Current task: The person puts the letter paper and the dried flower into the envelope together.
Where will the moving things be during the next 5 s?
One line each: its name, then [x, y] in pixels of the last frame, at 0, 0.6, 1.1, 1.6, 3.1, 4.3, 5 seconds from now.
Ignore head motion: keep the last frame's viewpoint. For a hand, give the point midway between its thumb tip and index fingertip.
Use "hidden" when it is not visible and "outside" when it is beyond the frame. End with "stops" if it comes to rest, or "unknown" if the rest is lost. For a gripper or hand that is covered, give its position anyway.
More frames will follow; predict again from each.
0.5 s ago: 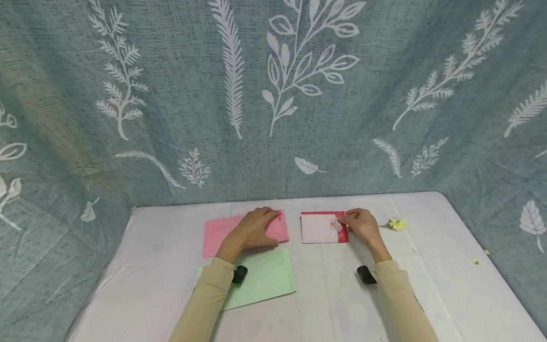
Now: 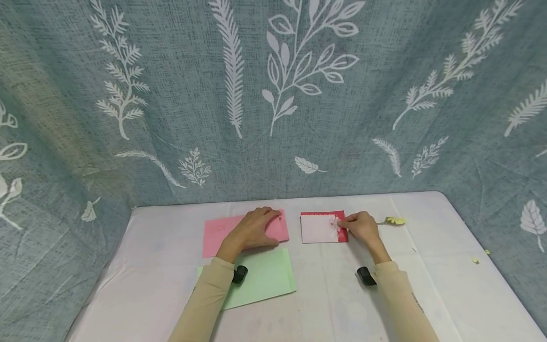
red and white floral letter paper: [324, 227] [323, 223] [318, 220] [307, 222] [294, 226] [290, 227] [287, 227]
yellow dried flower sprig: [389, 221] [375, 210] stops
right hand: [329, 222] [326, 217] [324, 209] [313, 212] [301, 218] [288, 220] [281, 222]

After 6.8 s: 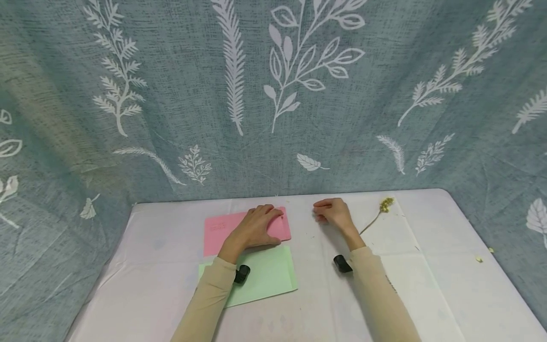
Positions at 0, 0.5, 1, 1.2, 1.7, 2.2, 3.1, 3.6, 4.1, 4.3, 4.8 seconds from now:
yellow dried flower sprig: [381, 210] [381, 210] [380, 213] [379, 213] [361, 210] [342, 211] [318, 218] [308, 218] [300, 222] [297, 223] [304, 224]
right hand: [303, 206] [358, 194] [373, 196] [370, 197] [358, 198] [340, 199] [317, 203] [307, 204] [295, 207] [290, 207] [299, 208]

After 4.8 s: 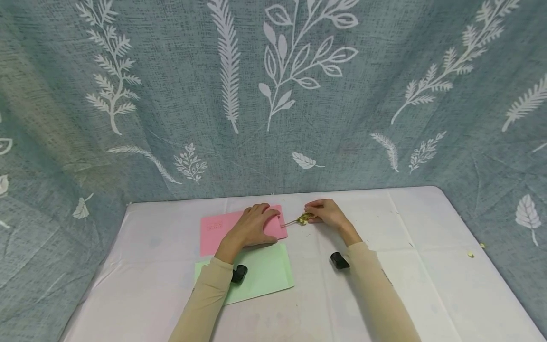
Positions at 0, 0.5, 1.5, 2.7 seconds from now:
yellow dried flower sprig: [299, 220] [296, 219] [285, 222] hidden
right hand: [294, 206] [294, 208] [279, 214] [270, 217]

